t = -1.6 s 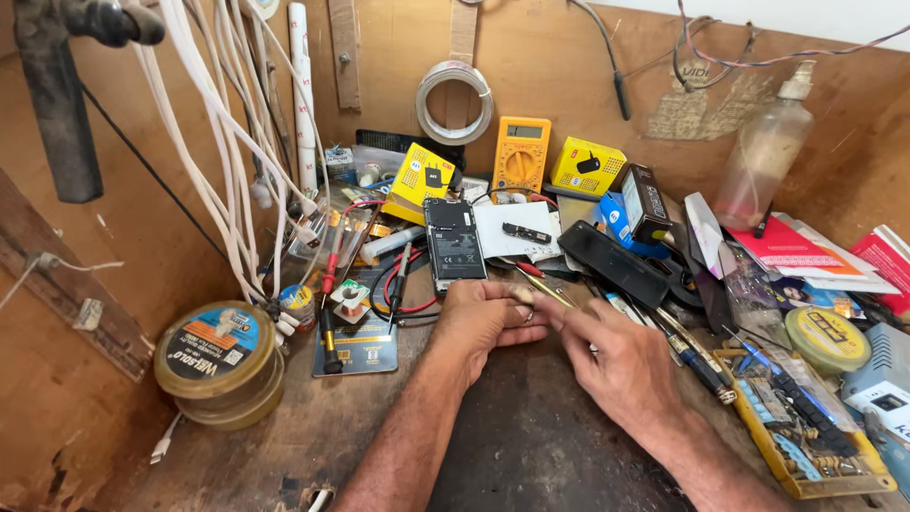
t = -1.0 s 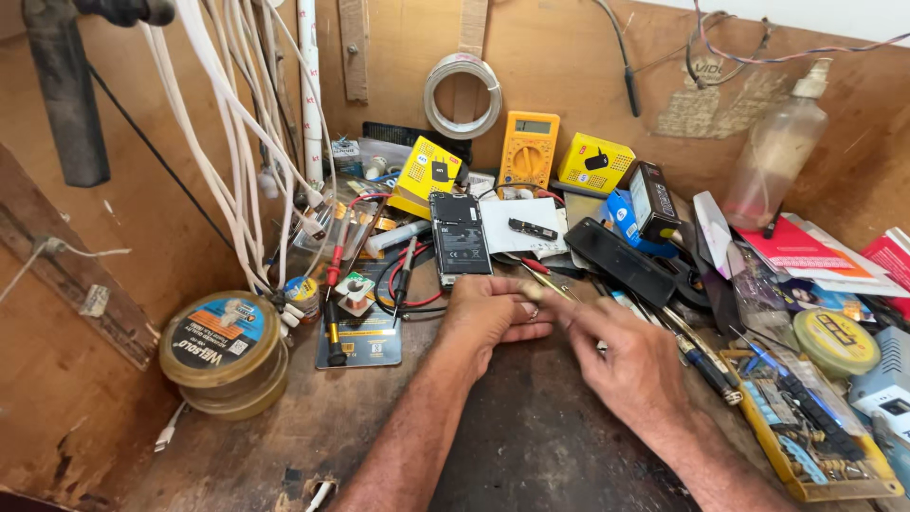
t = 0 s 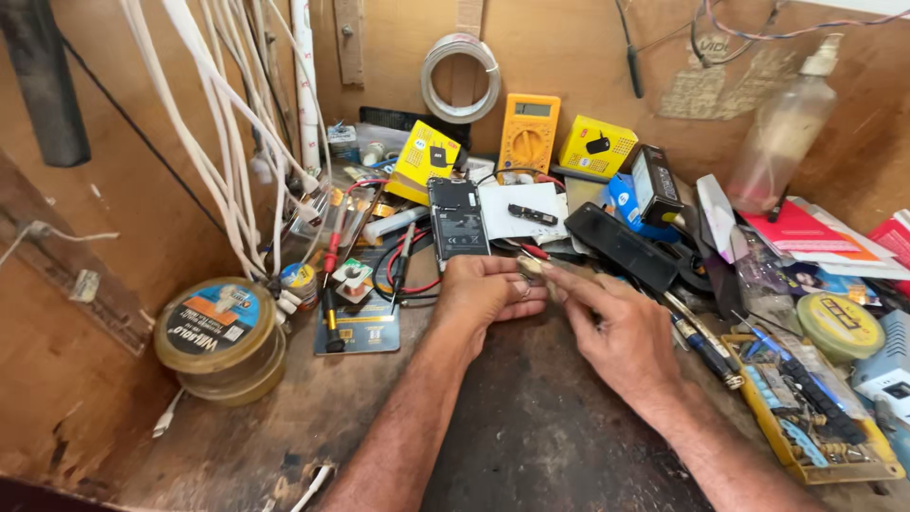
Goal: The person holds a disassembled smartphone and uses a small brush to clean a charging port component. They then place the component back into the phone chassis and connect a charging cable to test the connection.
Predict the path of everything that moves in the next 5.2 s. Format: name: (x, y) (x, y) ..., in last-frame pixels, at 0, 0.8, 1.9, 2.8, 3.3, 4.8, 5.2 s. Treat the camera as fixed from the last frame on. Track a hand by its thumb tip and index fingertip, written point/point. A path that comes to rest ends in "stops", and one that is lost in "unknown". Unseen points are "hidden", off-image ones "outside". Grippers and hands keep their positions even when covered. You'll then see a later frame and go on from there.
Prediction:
small cleaning toothbrush: (552, 282) (557, 284) (572, 265) (573, 270) (558, 277) (615, 253) (564, 269)
small charging port circuit board: (530, 279) (527, 280) (532, 269) (519, 266) (523, 270) (557, 268) (540, 264)
left hand: (528, 280)/(537, 268) (530, 272)/(538, 261) (519, 259)/(527, 249) (501, 246)/(518, 249) (504, 250)/(526, 252) (536, 262)/(552, 257) (524, 257)/(534, 249)
right hand: (563, 300)/(547, 267) (570, 302)/(550, 266) (580, 281)/(578, 263) (578, 286)/(569, 249) (572, 297)/(551, 256) (588, 266)/(586, 258) (581, 291)/(562, 250)

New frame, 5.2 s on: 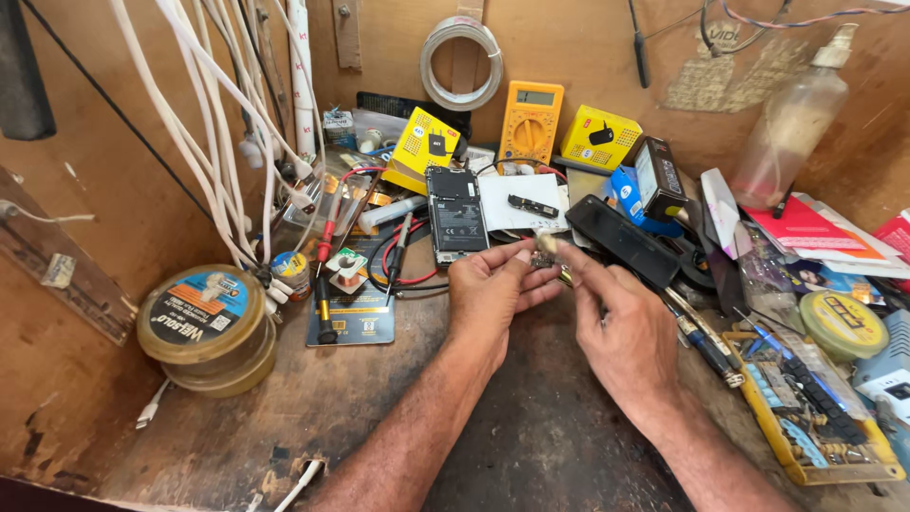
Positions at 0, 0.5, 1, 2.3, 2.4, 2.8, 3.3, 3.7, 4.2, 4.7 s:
small cleaning toothbrush: (566, 266) (552, 275) (562, 270) (577, 263) (592, 256) (561, 268) (547, 276) (593, 259) (591, 262) (555, 277)
left hand: (525, 253)/(536, 245) (523, 252)/(539, 246) (522, 256)/(535, 247) (520, 252)/(534, 248) (515, 252)/(530, 247) (520, 256)/(533, 247) (523, 252)/(536, 247) (519, 252)/(533, 248) (540, 259)/(538, 233) (546, 269)/(549, 259)
right hand: (583, 289)/(564, 247) (567, 301)/(544, 258) (575, 289)/(557, 249) (585, 274)/(574, 245) (599, 268)/(596, 236) (574, 291)/(560, 250) (564, 302)/(545, 259) (596, 269)/(596, 235) (597, 274)/(602, 238) (569, 298)/(553, 256)

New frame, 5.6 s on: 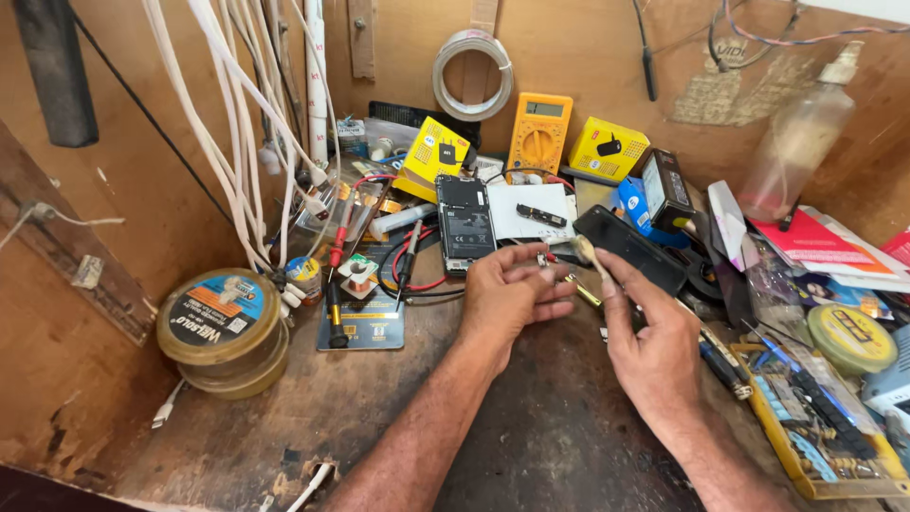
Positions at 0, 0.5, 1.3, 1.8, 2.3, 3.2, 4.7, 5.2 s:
small cleaning toothbrush: (600, 270) (560, 282) (604, 262) (628, 261) (600, 262) (620, 255) (565, 286) (577, 279)
small charging port circuit board: (547, 263) (533, 274) (551, 262) (596, 286) (584, 298) (590, 279) (551, 258) (556, 271)
left hand: (548, 268)/(548, 249) (524, 255)/(538, 261) (542, 249)/(545, 249) (582, 280)/(590, 282) (580, 299)/(587, 278) (571, 293)/(567, 254) (551, 274)/(555, 248) (552, 277)/(558, 255)
right hand: (604, 285)/(602, 252) (568, 303)/(554, 264) (609, 274)/(611, 258) (604, 282)/(599, 271) (595, 280)/(581, 271) (589, 291)/(595, 259) (576, 309)/(564, 268) (589, 303)/(577, 264)

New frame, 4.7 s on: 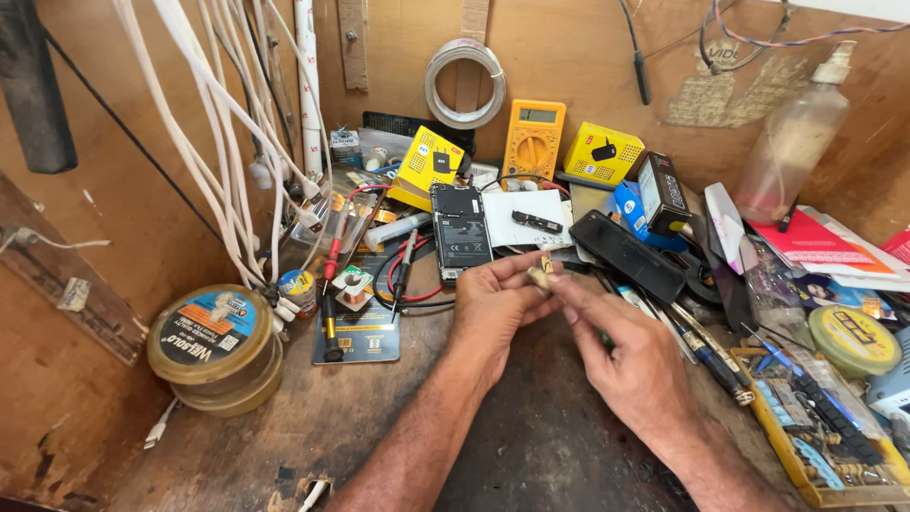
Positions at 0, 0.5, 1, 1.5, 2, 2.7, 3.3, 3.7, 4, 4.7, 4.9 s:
small cleaning toothbrush: (560, 296) (572, 288) (573, 290) (585, 286) (594, 289) (571, 295) (554, 290) (548, 287) (573, 282) (588, 291) (594, 275)
small charging port circuit board: (546, 267) (552, 280) (548, 283) (551, 285) (566, 283) (536, 272) (523, 270) (525, 272) (531, 272) (528, 263) (540, 265)
left hand: (547, 283)/(550, 256) (548, 286)/(553, 264) (551, 289)/(560, 264) (542, 272)/(544, 263) (558, 269)/(564, 267) (522, 258)/(533, 264) (510, 255)/(521, 264) (513, 259)/(525, 266) (512, 257)/(524, 263) (508, 249)/(520, 250) (526, 251)/(536, 240)
right hand: (572, 319)/(558, 279) (585, 312)/(571, 273) (583, 307)/(569, 268) (579, 304)/(585, 292) (585, 302)/(588, 294) (577, 309)/(570, 277) (571, 314)/(550, 278) (565, 310)/(545, 270) (580, 293)/(572, 264) (596, 304)/(592, 273) (602, 294)/(605, 260)

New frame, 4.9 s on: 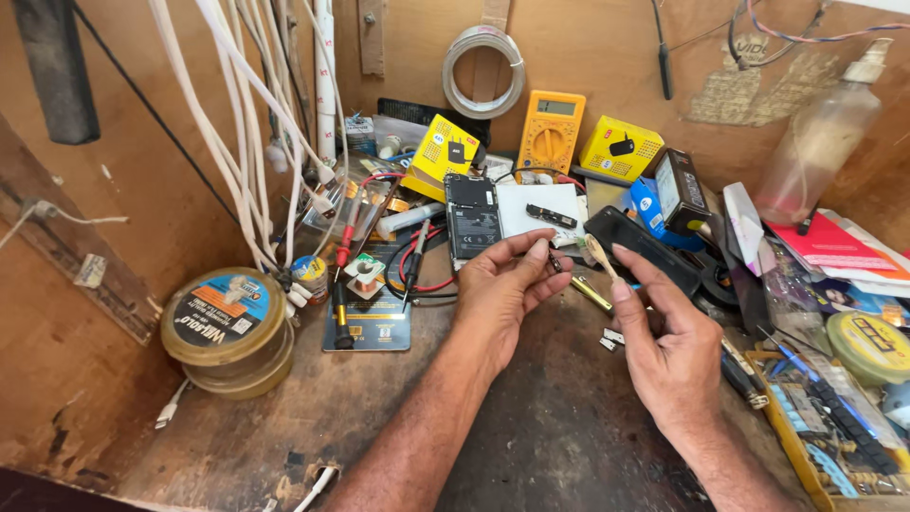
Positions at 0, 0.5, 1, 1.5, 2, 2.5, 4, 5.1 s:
small cleaning toothbrush: (610, 272) (595, 286) (578, 294) (593, 293) (604, 274) (584, 288) (570, 290) (579, 294)
small charging port circuit board: (555, 260) (562, 270) (564, 267) (564, 281) (560, 274) (557, 274) (541, 271) (547, 275)
left hand: (541, 245)/(551, 235) (555, 263)/(572, 249) (560, 273)/(576, 255) (557, 276)/(572, 261) (554, 270)/(569, 263) (550, 273)/(562, 264) (543, 272)/(559, 261) (541, 276)/(555, 263)
right hand: (618, 291)/(621, 257) (605, 302)/(599, 269) (589, 315)/(582, 279) (599, 305)/(588, 273) (610, 287)/(608, 258) (597, 301)/(584, 269) (585, 314)/(573, 276) (591, 310)/(578, 274)

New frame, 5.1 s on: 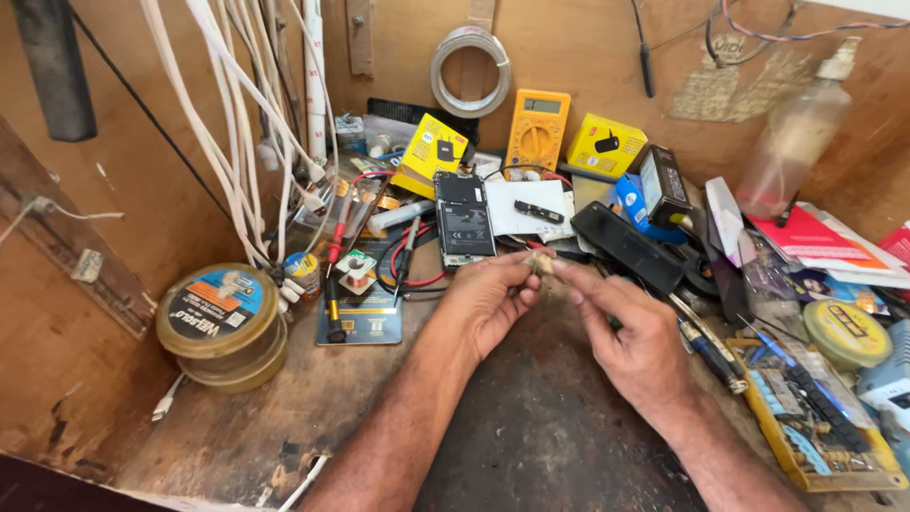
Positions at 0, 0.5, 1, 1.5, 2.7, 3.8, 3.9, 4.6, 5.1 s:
small cleaning toothbrush: (564, 283) (568, 279) (570, 273) (565, 278) (591, 266) (608, 260) (610, 260) (591, 267) (610, 257)
small charging port circuit board: (535, 266) (539, 266) (543, 267) (538, 264) (549, 262) (545, 263) (540, 268) (573, 286) (579, 281)
left hand: (529, 268)/(542, 255) (532, 266)/(543, 254) (533, 264)/(544, 255) (533, 260)/(547, 249) (534, 246)/(544, 244) (530, 246)/(538, 251) (536, 249)/(553, 249) (559, 266)/(573, 280) (572, 264)/(583, 266)
right hand: (576, 299)/(563, 264) (582, 291)/(571, 259) (580, 288)/(570, 251) (577, 294)/(567, 259) (592, 279)/(593, 251) (606, 277)/(608, 257) (597, 279)/(600, 253) (572, 300)/(570, 279) (587, 276)/(586, 275)

